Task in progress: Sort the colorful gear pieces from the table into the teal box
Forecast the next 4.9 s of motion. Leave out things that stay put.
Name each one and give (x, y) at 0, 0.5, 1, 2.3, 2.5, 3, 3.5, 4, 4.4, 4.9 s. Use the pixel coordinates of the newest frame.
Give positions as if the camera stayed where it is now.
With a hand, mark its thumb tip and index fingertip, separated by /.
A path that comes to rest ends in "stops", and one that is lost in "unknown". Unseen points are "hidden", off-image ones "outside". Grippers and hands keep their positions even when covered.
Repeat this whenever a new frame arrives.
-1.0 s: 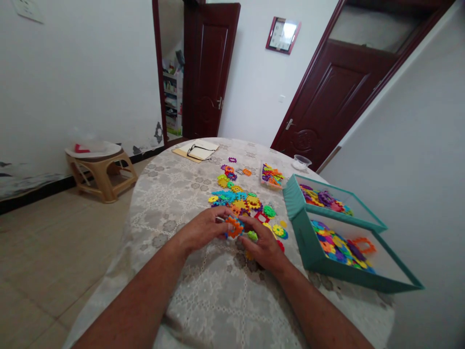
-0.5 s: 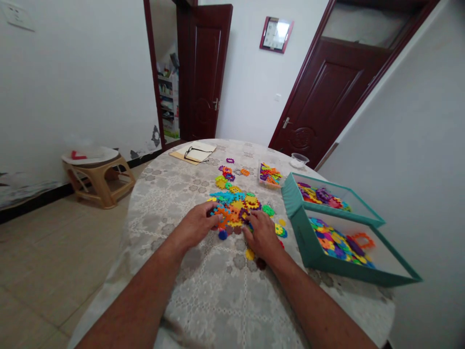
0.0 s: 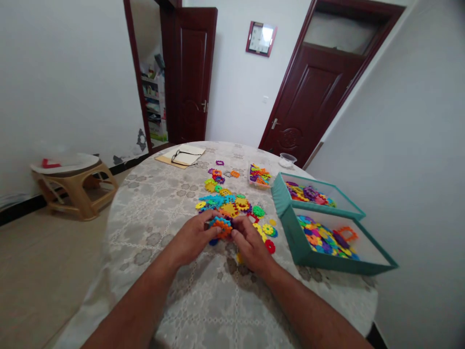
bunch of orange and blue gear pieces: (222, 227) (235, 226) (299, 185) hidden hidden hidden hidden hidden hidden hidden
green gear pieces: (258, 210) (258, 210) (258, 210) (257, 211) (259, 211) (293, 213) (305, 224) stops
left hand: (223, 230)/(226, 222) (231, 228)/(231, 214) (193, 212)/(195, 207) (194, 219)/(197, 212) (194, 220)/(197, 212) (199, 224)/(203, 216) (202, 225)/(204, 217) (201, 225)/(203, 216) (199, 228)/(202, 218) (197, 229)/(202, 219)
right hand: (232, 231)/(230, 226) (239, 234)/(234, 216) (304, 185)/(302, 175) (260, 214)/(257, 213) (261, 212)/(259, 213) (296, 211)/(294, 211) (307, 217)/(307, 208) (261, 215)/(259, 210) (259, 215)/(259, 214) (264, 171)/(267, 166)

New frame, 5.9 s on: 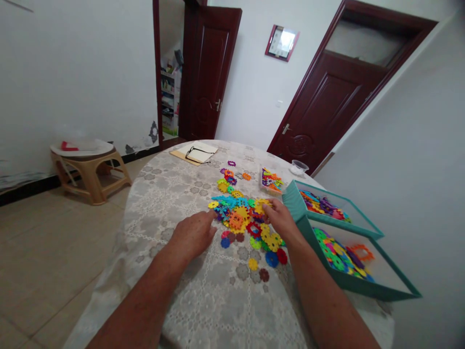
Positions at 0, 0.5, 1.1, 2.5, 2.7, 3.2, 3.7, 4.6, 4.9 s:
large yellow gear piece: (262, 207) (285, 204) (312, 199) (312, 199) (312, 199) (312, 199) (312, 199) hidden hidden
bunch of orange and red gears: (238, 219) (238, 219) (238, 219) (232, 223) (232, 224) (233, 223) (280, 205) (328, 204) (333, 207)
left hand: (213, 228)/(216, 219) (213, 228)/(216, 218) (213, 228)/(217, 219) (218, 234)/(227, 220) (222, 233)/(231, 227) (228, 223)/(233, 216) (228, 220)/(227, 216) (216, 220)/(219, 208) (217, 221)/(220, 213)
right hand: (264, 204)/(262, 205) (289, 199)/(290, 204) (297, 203)/(295, 195) (236, 225)/(238, 226) (238, 225)/(239, 225) (236, 230)/(234, 228) (284, 213)/(282, 201) (333, 205)/(337, 201) (298, 214)/(293, 205)

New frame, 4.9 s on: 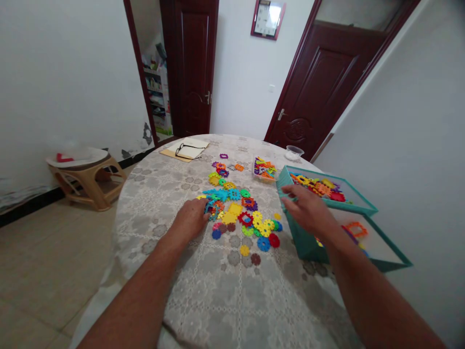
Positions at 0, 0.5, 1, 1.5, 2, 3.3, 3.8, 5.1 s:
stack of red, blue and purple gears: hidden (245, 216) (232, 236) (231, 237) (233, 236) (233, 239) (232, 238) (236, 235)
left hand: (208, 214)/(210, 206) (210, 216)/(208, 219) (221, 241)/(220, 237) (209, 215)/(212, 203) (217, 215)/(216, 216) (222, 223)/(225, 219) (223, 224)/(225, 221) (230, 228)/(232, 218)
right hand: (285, 199)/(281, 190) (245, 224)/(243, 215) (232, 244)/(226, 238) (234, 245)/(225, 236) (238, 241)/(232, 239) (239, 245)/(234, 242) (240, 245)/(236, 244) (245, 240)/(239, 239)

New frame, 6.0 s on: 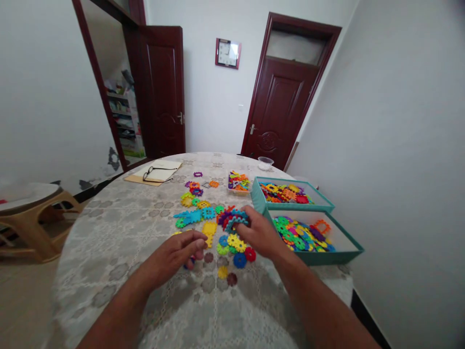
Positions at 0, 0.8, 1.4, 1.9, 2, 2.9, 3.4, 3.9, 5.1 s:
stack of red, blue and purple gears: (233, 219) (268, 195) stops
bunch of yellow toothed plates: (209, 232) (209, 232) (209, 232) (209, 232) (209, 232) (210, 232) (210, 235) (192, 253) (200, 250)
left hand: (206, 240)/(208, 246) (166, 243)/(170, 233) (189, 246)/(192, 236) (181, 263)/(192, 255) (176, 262)/(190, 254) (185, 248)/(189, 247) (182, 253)/(189, 251) (183, 255)/(191, 249) (190, 255)/(195, 251)
right hand: (238, 224)/(239, 222) (249, 219)/(244, 216) (228, 242)/(223, 239) (212, 255)/(213, 247) (212, 254)/(214, 247) (214, 240)/(211, 232) (211, 237)/(210, 238) (198, 246)/(193, 250) (205, 232)/(202, 249)

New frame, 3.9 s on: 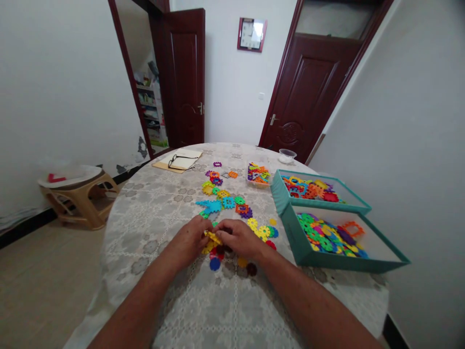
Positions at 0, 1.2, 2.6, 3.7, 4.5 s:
bunch of yellow toothed plates: (213, 238) (220, 236) (302, 178) (297, 182) (297, 182)
light blue toothed plates: (209, 207) (209, 207) (209, 207) (209, 207) (217, 220)
left hand: (205, 238)/(212, 234) (212, 239)/(217, 237) (212, 224)/(213, 219) (197, 221)/(200, 208) (220, 228)/(221, 213)
right hand: (218, 232)/(214, 235) (226, 220)/(223, 235) (304, 184)/(306, 176) (228, 260)/(217, 253) (230, 258)/(220, 254)

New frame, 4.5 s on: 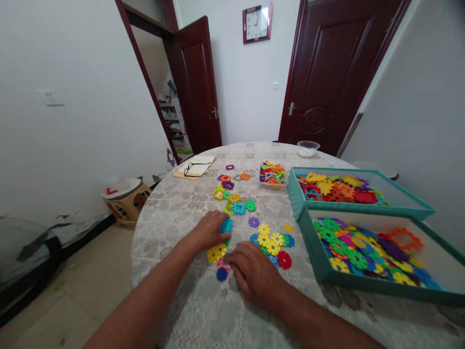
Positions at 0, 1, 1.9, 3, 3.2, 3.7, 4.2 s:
light blue toothed plates: (227, 227) (230, 231) (208, 227) (204, 229) (205, 230) (209, 233) (207, 234)
light blue open gear: (239, 208) (239, 208) (239, 208) (233, 210) (228, 228) (228, 235) (233, 224)
left hand: (229, 235)/(231, 219) (224, 222)/(236, 225) (214, 231)/(211, 220) (203, 242)/(207, 217) (206, 241)/(208, 217) (208, 241)/(211, 221) (207, 237)/(210, 218)
right hand: (237, 269)/(226, 264) (241, 256)/(232, 244) (258, 205)/(256, 206) (234, 216)/(236, 220) (227, 228)/(233, 234) (227, 236)/(231, 235) (227, 228)/(228, 218)

